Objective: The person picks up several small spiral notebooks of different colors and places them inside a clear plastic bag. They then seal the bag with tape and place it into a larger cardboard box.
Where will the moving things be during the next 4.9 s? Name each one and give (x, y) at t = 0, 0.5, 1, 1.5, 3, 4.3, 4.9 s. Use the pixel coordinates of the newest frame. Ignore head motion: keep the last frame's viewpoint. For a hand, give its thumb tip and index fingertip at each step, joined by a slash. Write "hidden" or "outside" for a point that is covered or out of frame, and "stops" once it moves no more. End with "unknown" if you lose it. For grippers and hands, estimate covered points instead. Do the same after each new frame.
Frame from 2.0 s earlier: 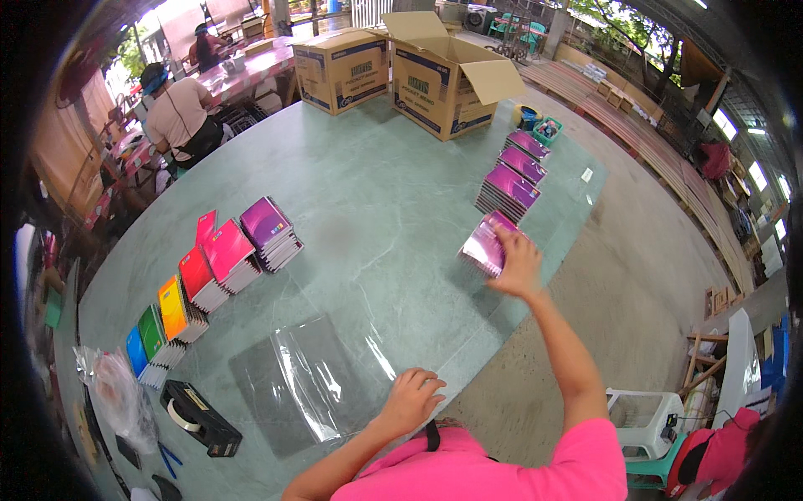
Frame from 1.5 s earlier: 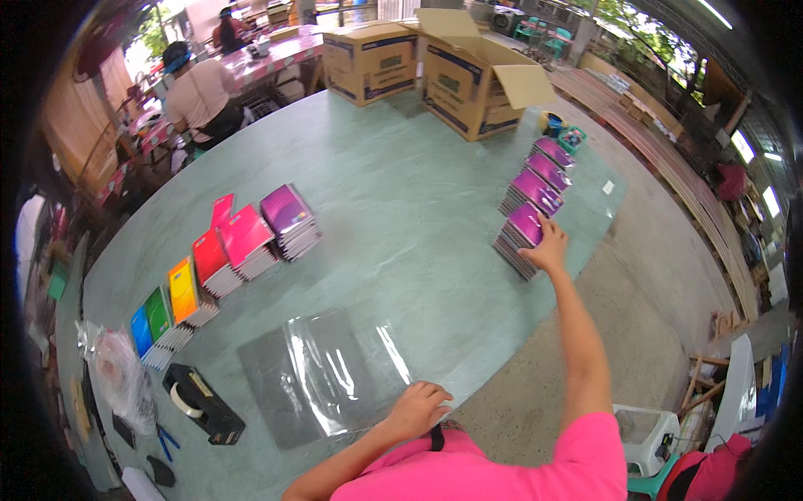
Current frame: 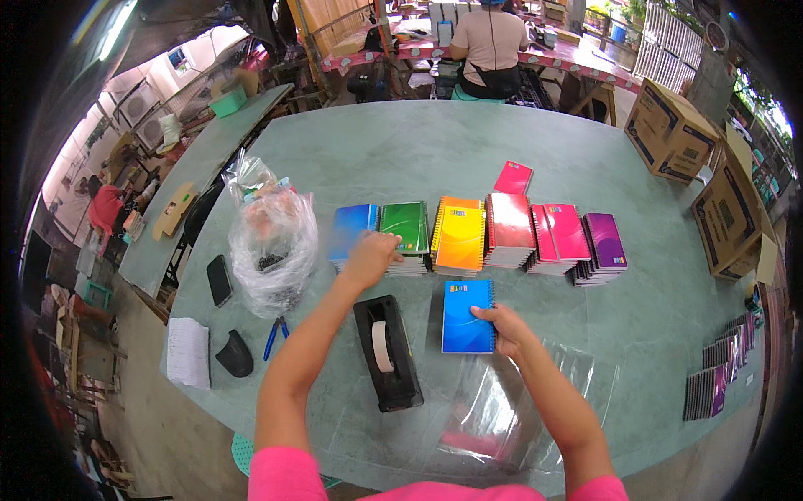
bunch of assorted-color spiral notebooks: (468, 316) (454, 341) (506, 339) (515, 359) (583, 368) (606, 364) (600, 360)
left hand: (397, 259)/(394, 243) (396, 256)/(402, 239) (464, 275)/(469, 255) (508, 288)/(526, 282) (573, 350)/(588, 349) (612, 319)/(622, 317) (613, 380)/(612, 364)
right hand: (471, 305)/(463, 304) (466, 326)/(452, 328) (521, 322)/(504, 323) (531, 348)/(512, 334) (600, 364)/(584, 351) (627, 356)/(606, 344) (623, 351)/(597, 345)

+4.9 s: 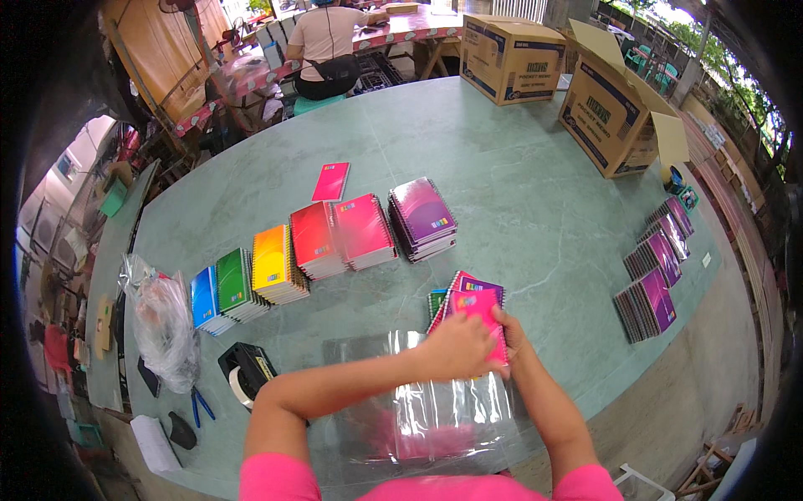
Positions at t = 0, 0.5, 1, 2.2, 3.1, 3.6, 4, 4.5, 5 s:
bunch of assorted-color spiral notebooks: (472, 326) (480, 338) (416, 401) (422, 416) (420, 387) (416, 393) stops
clear plastic wrapping sheet: (445, 403) (445, 403) (445, 403) (445, 403) (445, 403) (443, 393) (440, 393) (414, 400) (409, 402)
left hand: (487, 347)/(479, 330) (455, 353)/(461, 340) (415, 429)/(386, 385) (419, 436)/(395, 399) (423, 411)/(403, 399) (495, 430)/(484, 429) (489, 437)/(485, 433) (412, 379)/(390, 361) (397, 330)/(394, 323)
right hand: (493, 308)/(466, 311) (498, 319)/(470, 316) (432, 407)/(426, 356) (419, 436)/(429, 393) (421, 403)/(448, 403) (527, 355)/(520, 373) (500, 395)/(496, 409) (420, 424)/(431, 421) (417, 430)/(420, 419)

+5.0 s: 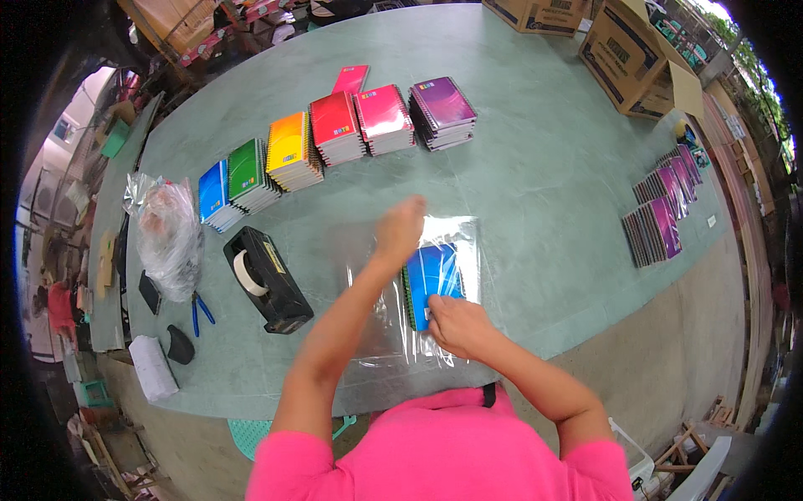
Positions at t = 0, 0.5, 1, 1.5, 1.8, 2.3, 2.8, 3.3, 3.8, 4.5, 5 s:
clear plastic wrapping sheet: (427, 291) (429, 289) (424, 289) (444, 286) (443, 283) (442, 285) (444, 286) (441, 288) (443, 285) (432, 289) (438, 285)
left hand: (422, 212)/(417, 207) (382, 273)/(369, 269) (377, 282)/(351, 269) (428, 307)/(418, 306) (439, 322)/(436, 306) (407, 250)/(416, 245) (410, 265)/(418, 225) (404, 255)/(406, 245) (295, 238)/(288, 237) (284, 327)/(282, 331) (440, 282)/(418, 274)
right hand: (433, 320)/(436, 309) (442, 318)/(430, 279) (439, 317)/(429, 268) (435, 317)/(423, 269) (437, 317)/(418, 283) (436, 319)/(442, 304) (438, 318)/(445, 305) (437, 319)/(442, 306) (442, 311)/(444, 300) (435, 298)/(422, 265) (432, 303)/(419, 247)

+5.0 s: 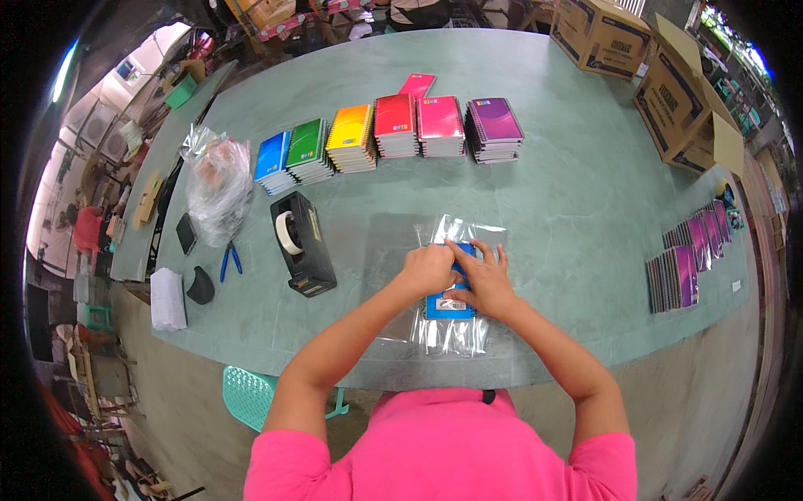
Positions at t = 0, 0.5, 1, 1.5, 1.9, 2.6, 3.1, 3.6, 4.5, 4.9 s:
left hand: (459, 282)/(441, 270) (442, 300)/(423, 262) (423, 292)/(421, 273) (439, 319)/(439, 302) (444, 317)/(442, 304) (442, 303)/(446, 283) (312, 251)/(310, 254) (304, 291)/(311, 302) (446, 307)/(432, 322) (476, 345)/(471, 347)
right hand: (447, 299)/(446, 244) (463, 296)/(484, 253) (458, 325)/(470, 266) (472, 320)/(471, 304) (469, 318)/(467, 303) (464, 299)/(460, 284) (470, 322)/(459, 307) (472, 317)/(461, 306) (460, 314)/(454, 271) (444, 295)/(431, 247)

